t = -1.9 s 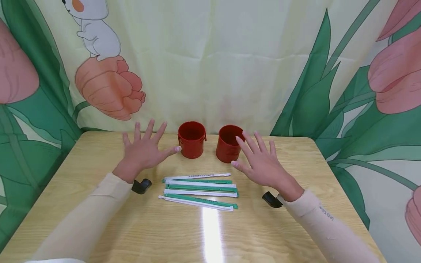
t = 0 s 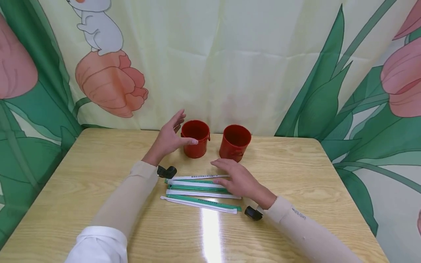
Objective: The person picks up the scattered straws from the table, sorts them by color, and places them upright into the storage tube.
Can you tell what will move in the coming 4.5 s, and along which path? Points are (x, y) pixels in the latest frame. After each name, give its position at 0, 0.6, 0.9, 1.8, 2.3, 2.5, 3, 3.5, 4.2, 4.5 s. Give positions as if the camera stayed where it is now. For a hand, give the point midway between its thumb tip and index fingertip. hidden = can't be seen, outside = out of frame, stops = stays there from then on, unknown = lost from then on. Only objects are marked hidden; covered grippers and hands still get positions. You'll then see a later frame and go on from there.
white wrapped straw with dark tip: (199, 177) (199, 177) (198, 177) (200, 177) (199, 169) (197, 171) (191, 153) (195, 103) (201, 96) (198, 105)
right hand: (214, 173) (220, 176) (220, 177) (228, 179) (224, 173) (219, 172) (210, 159) (203, 132) (200, 120) (200, 121)

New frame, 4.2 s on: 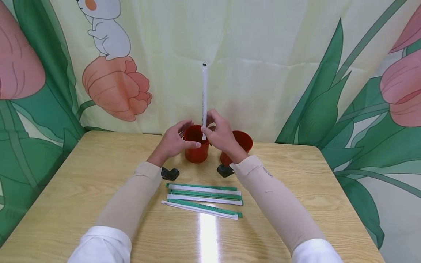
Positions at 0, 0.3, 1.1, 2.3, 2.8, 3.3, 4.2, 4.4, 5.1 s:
white wrapped straw with dark tip: (205, 102) (201, 111) (196, 123) stops
white wrapped straw: (204, 190) (204, 190) (204, 190) (201, 190) (199, 192) (196, 170) (210, 100) (212, 100) (208, 106)
right hand: (203, 125) (203, 126) (210, 161) (221, 197) (224, 196) (221, 176) (210, 123) (208, 120) (203, 123)

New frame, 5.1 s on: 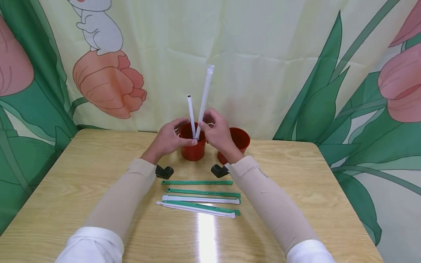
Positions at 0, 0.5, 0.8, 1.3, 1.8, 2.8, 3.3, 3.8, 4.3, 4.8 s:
white wrapped straw: (204, 102) (200, 108) (200, 118) stops
white wrapped straw: (201, 199) (201, 199) (201, 199) (201, 199) (201, 199) (199, 199) (199, 192) (211, 143) (216, 126) (211, 101)
right hand: (200, 120) (199, 125) (203, 125) (207, 138) (212, 179) (222, 202) (226, 196) (227, 165) (222, 147) (211, 124)

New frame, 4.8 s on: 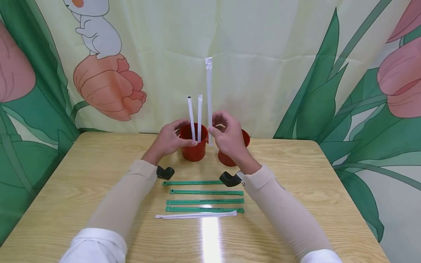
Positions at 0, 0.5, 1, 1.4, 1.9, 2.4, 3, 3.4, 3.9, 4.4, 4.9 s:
white wrapped straw: (210, 102) (208, 101) (209, 111) (203, 120) stops
white wrapped straw: (196, 216) (196, 216) (196, 216) (196, 216) (196, 216) (196, 216) (196, 216) (196, 212) (195, 209) (188, 226) (201, 178)
right hand: (211, 124) (205, 118) (206, 122) (214, 122) (218, 149) (223, 180) (219, 219) (217, 221) (217, 217) (220, 224) (219, 196)

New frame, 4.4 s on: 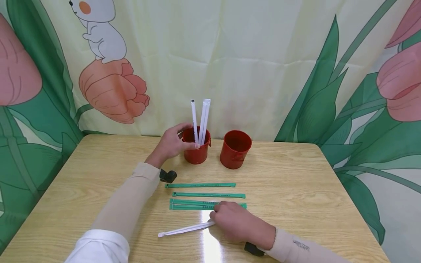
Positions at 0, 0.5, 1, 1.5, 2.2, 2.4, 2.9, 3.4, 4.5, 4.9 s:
white wrapped straw: (191, 229) (204, 180) (206, 148) (207, 121) (198, 105) (198, 107) (189, 124) stops
right hand: (222, 227) (222, 199) (215, 176) (207, 145) (197, 122) (195, 123) (194, 133) (206, 135) (220, 144) (226, 145)

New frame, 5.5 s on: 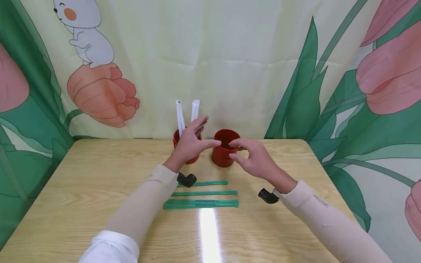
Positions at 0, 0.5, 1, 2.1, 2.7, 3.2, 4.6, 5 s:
green wrapped straw: (197, 184) (197, 184) (211, 183) (225, 187) (246, 146) (249, 122) (233, 114) (232, 127)
left hand: (216, 128) (228, 134) (230, 137) stops
right hand: (232, 151) (235, 173) (213, 185) (251, 188) (253, 168) (245, 149) (230, 134) (233, 129)

